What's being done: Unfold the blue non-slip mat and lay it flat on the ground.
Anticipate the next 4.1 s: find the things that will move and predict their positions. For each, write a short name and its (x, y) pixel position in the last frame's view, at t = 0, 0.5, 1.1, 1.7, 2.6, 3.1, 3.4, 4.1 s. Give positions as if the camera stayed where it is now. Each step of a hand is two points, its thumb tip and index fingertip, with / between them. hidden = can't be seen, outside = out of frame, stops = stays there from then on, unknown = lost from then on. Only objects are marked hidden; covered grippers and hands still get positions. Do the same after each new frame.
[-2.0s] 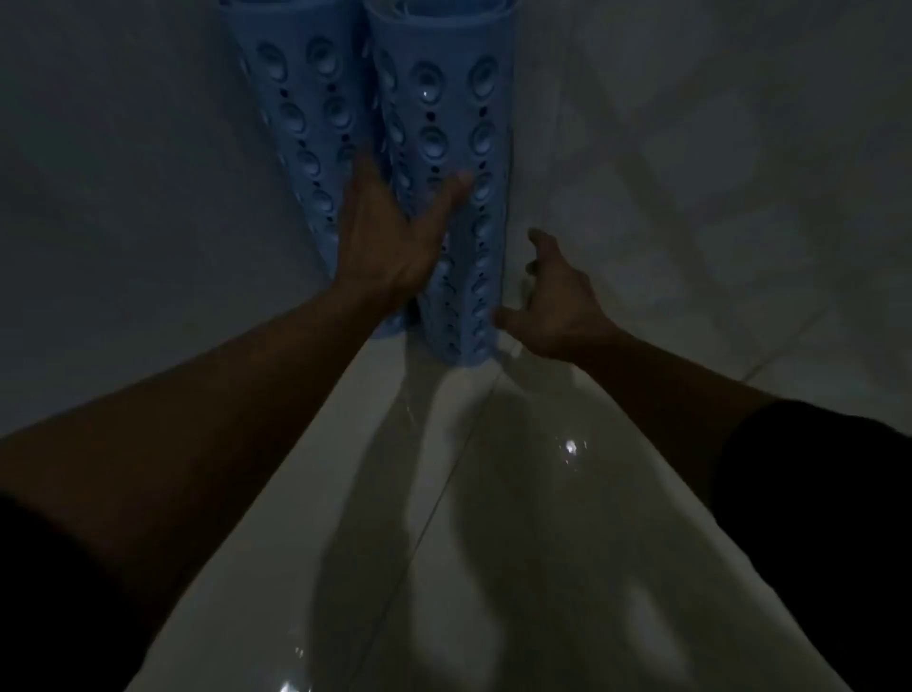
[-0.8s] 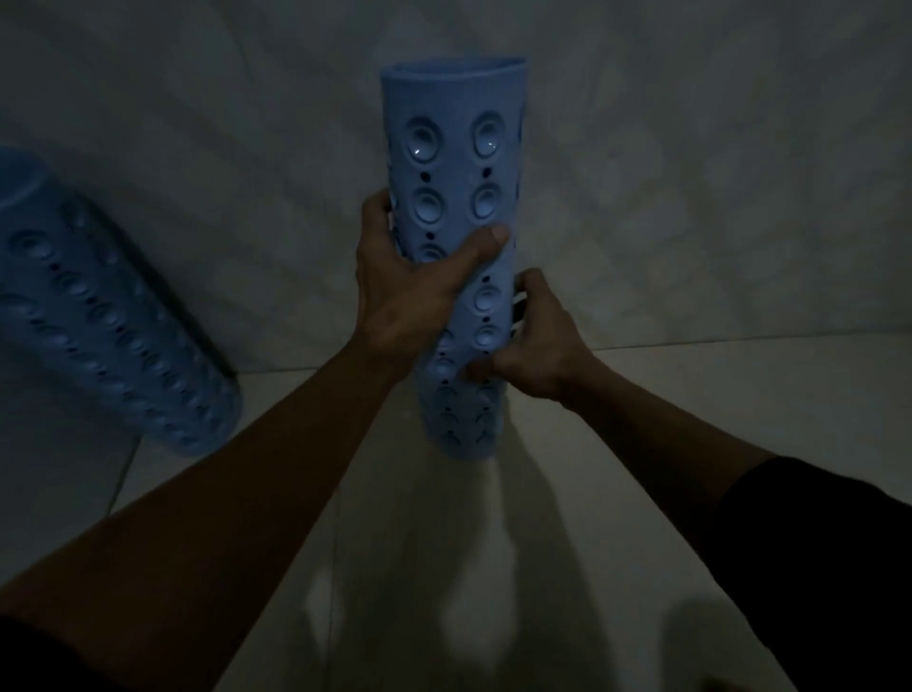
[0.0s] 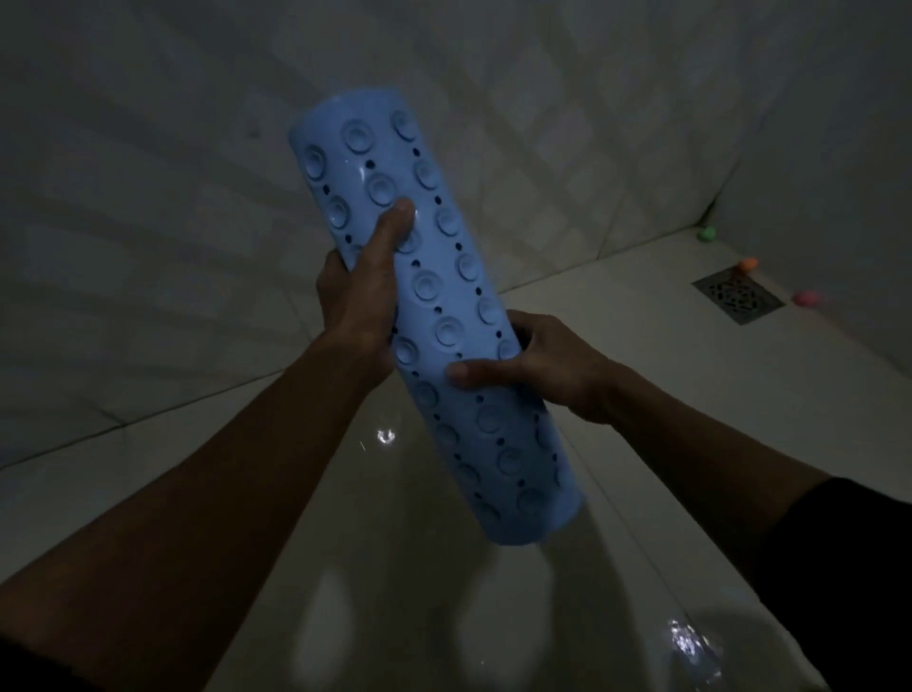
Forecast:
blue non-slip mat: (439, 314) (472, 352) (584, 391) (592, 393) (574, 427) (551, 440) (530, 450) (493, 470)
left hand: (418, 213)/(404, 226) (453, 298)/(418, 308) (567, 359)/(553, 362) (578, 377)/(565, 373) (557, 416)/(528, 422) (523, 454)/(524, 468) (483, 472)/(491, 489) (372, 521)/(395, 534)
right hand: (454, 379)/(457, 342) (469, 347)/(458, 334) (590, 363)/(581, 359) (613, 364)/(600, 358) (587, 408)/(581, 390) (536, 444)/(535, 414) (510, 457)/(510, 423) (416, 478)/(426, 450)

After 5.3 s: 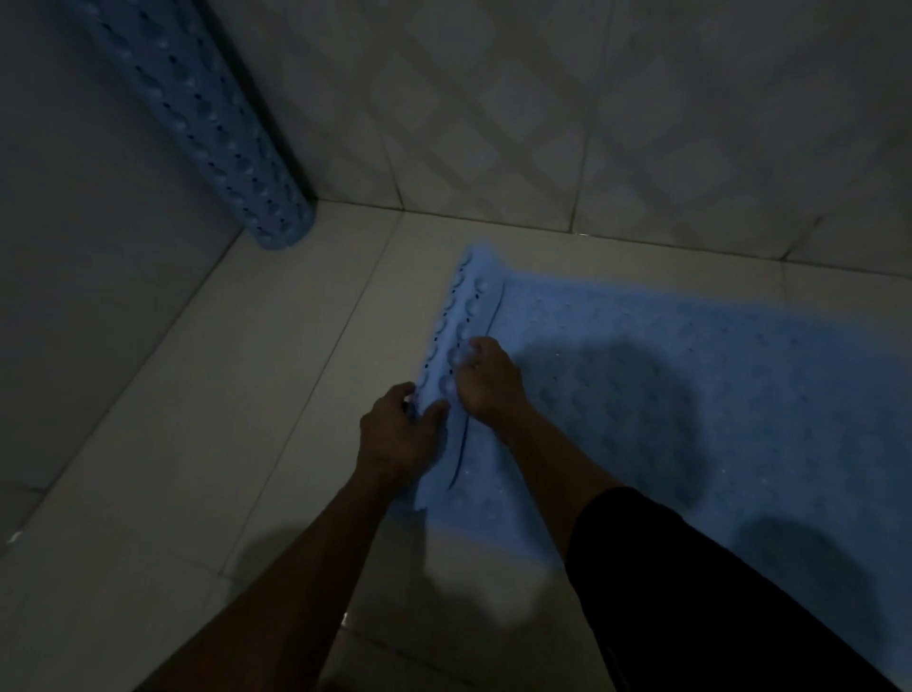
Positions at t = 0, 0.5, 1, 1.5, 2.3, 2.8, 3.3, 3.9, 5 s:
blue non-slip mat: (648, 435) (590, 416) stops
left hand: (445, 401)/(420, 389) (400, 401)/(385, 378) (365, 394)/(339, 353) (443, 333)/(424, 298) (470, 319)/(459, 281) (470, 323)/(460, 281) (471, 319)/(459, 283) (663, 378)/(644, 330) (726, 360)/(701, 306)
right hand: (468, 363)/(474, 342) (435, 358)/(435, 331) (420, 361)/(434, 347) (469, 312)/(484, 278) (490, 324)/(508, 284) (489, 322)/(507, 286) (501, 342)/(515, 305) (719, 374)/(763, 335) (762, 356)/(810, 325)

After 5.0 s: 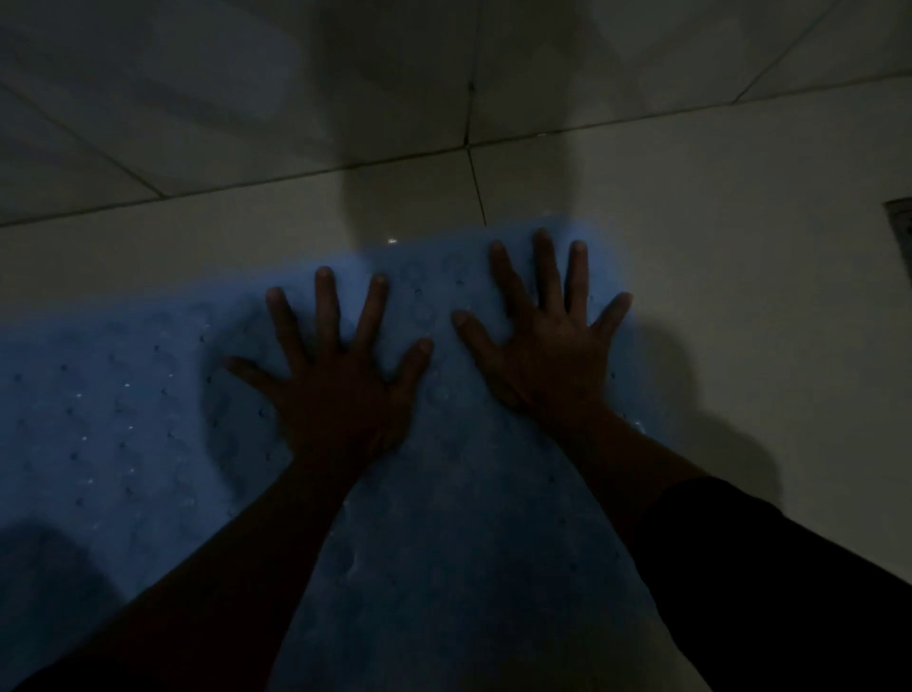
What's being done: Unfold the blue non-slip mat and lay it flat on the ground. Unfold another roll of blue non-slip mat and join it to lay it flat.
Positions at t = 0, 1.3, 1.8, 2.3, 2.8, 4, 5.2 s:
left hand: (424, 344)/(372, 275) (453, 537)/(414, 470) (353, 608)/(304, 536) (29, 656)/outside (39, 621)/outside outside unknown
right hand: (464, 318)/(507, 248) (489, 518)/(518, 449) (409, 565)/(428, 481) (86, 649)/(78, 545) (72, 623)/(69, 524) outside outside

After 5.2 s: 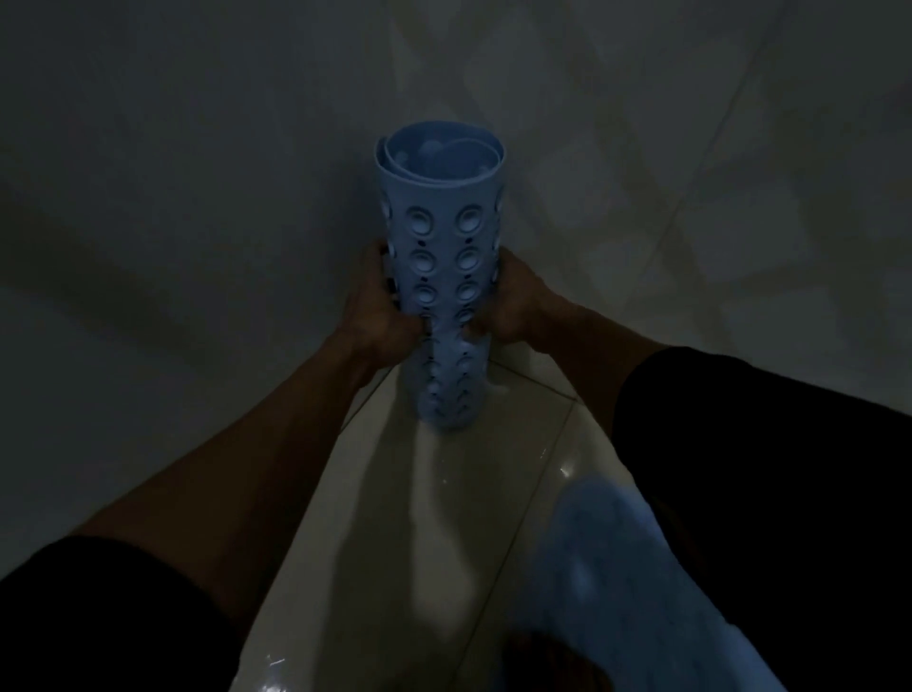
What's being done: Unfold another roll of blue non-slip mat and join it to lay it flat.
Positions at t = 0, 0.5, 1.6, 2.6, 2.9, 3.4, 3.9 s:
blue non-slip mat: (445, 285) (578, 263) outside outside outside outside outside
left hand: (457, 311)/(410, 252) (605, 287)/(589, 225) unknown
right hand: (446, 301)/(474, 258) (676, 330)/(674, 223) unknown

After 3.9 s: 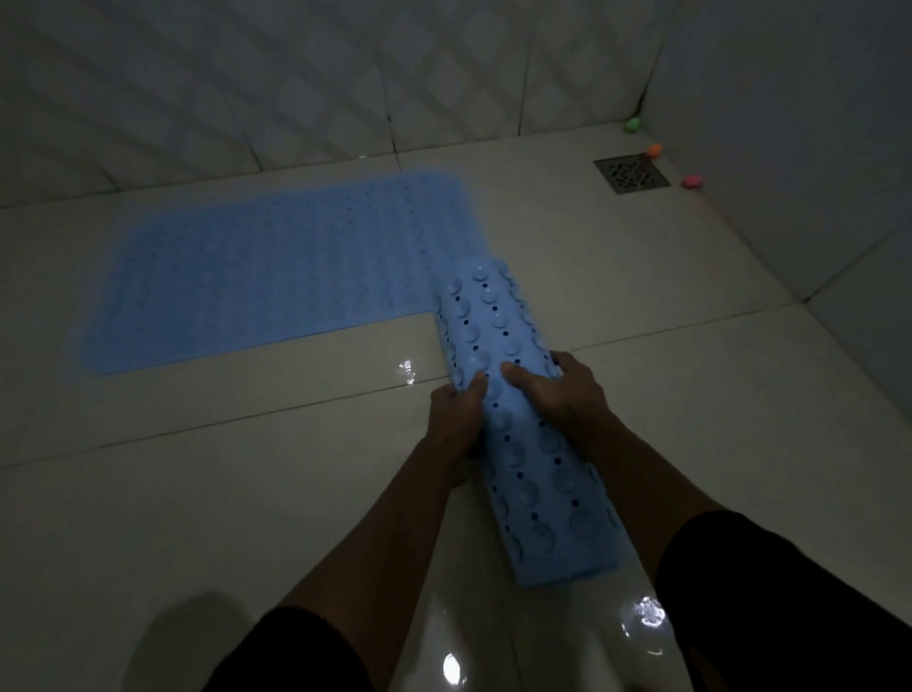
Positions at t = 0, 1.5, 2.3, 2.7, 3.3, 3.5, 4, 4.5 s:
blue non-slip mat: (516, 421) (465, 432) (391, 451) (375, 452) (359, 450) (359, 448) (340, 451) (319, 457)
left hand: (492, 369)/(490, 386) (387, 386)/(399, 410) (269, 414)/(290, 437) (225, 420)/(247, 442) (159, 442)/(166, 460) (183, 463)/(136, 461) (118, 478)/(90, 461) (85, 472)/(64, 427)
right hand: (501, 366)/(520, 361) (427, 381)/(465, 346) (301, 416)/(352, 372) (267, 407)/(316, 369) (192, 429)/(222, 397) (184, 432)/(190, 408) (168, 463)/(165, 422) (179, 442)/(168, 410)

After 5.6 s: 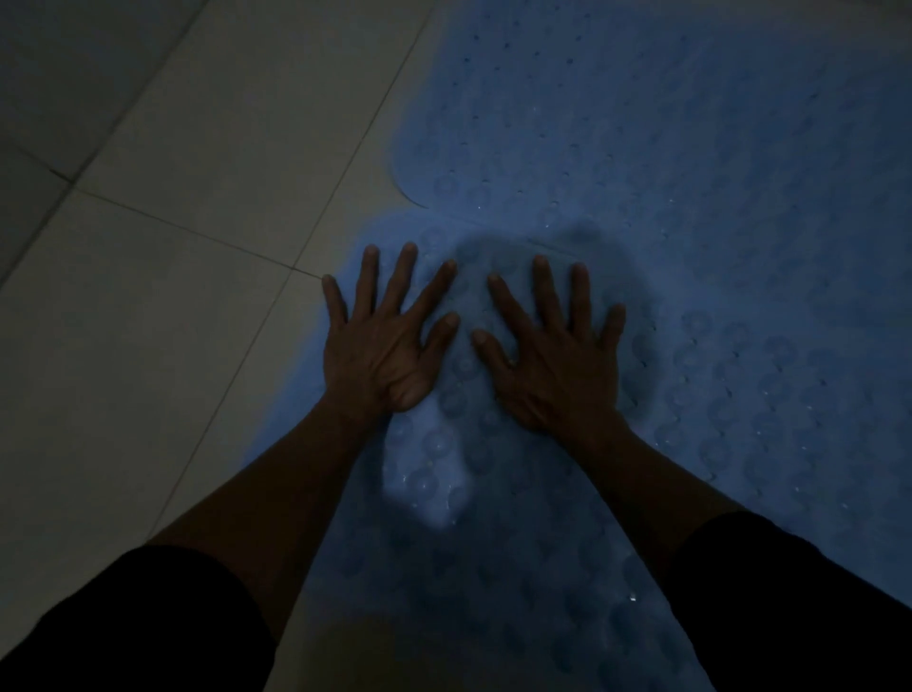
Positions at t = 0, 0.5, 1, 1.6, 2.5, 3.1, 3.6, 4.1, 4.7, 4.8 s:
left hand: (450, 313)/(442, 257) (448, 314)/(448, 264) (474, 317)/(461, 265) (834, 430)/(825, 357) (830, 431)/(813, 357) (822, 586)/(817, 505) (794, 628)/(792, 553) (802, 632)/(791, 549) (458, 487)/(430, 416) (426, 465)/(401, 399)
right hand: (485, 334)/(504, 273) (486, 331)/(503, 277) (518, 350)/(527, 290) (875, 445)/outside (867, 443)/outside (860, 589)/(906, 528) (852, 651)/(892, 589) (845, 638)/(871, 577) (521, 530)/(539, 452) (468, 502)/(484, 425)

